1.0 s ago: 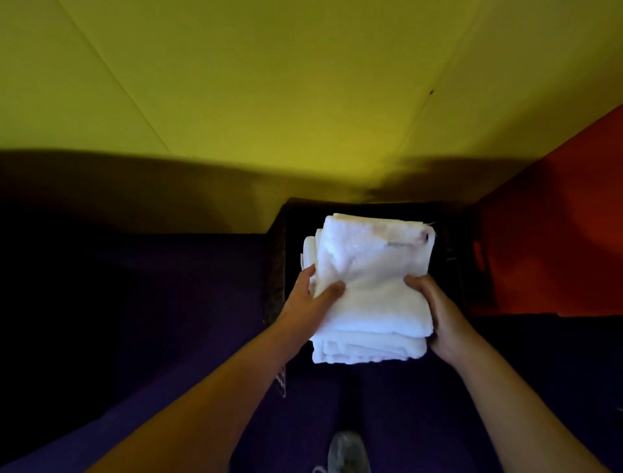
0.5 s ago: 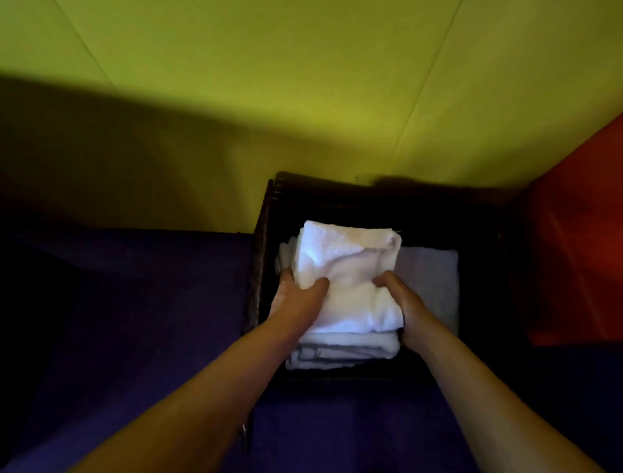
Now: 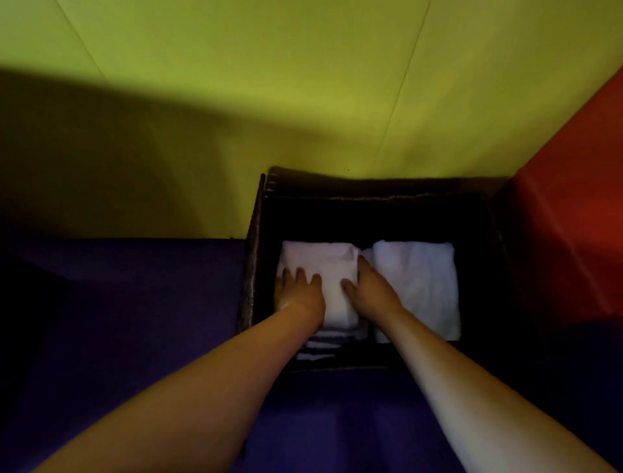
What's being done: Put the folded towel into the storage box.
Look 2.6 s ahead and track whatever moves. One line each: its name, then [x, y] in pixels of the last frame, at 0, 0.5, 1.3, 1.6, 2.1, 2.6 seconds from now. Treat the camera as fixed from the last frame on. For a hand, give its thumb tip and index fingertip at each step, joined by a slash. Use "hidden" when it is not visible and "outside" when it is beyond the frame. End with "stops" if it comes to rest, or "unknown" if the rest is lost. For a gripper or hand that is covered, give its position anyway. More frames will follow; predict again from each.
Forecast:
dark brown woven lid: [250, 285] [232, 293] [275, 297] [347, 287] [349, 306] [377, 280]
left hand: [315, 303]/[314, 272] [258, 287]/[239, 234] [311, 379]/[339, 312] [353, 375]/[349, 318] [240, 331]/[215, 293] [274, 292]/[252, 258]
right hand: [341, 278]/[355, 251] [331, 241]/[327, 230] [426, 198]/[424, 195] [511, 298]/[511, 289] [482, 319]/[504, 316] [513, 301]/[530, 293]

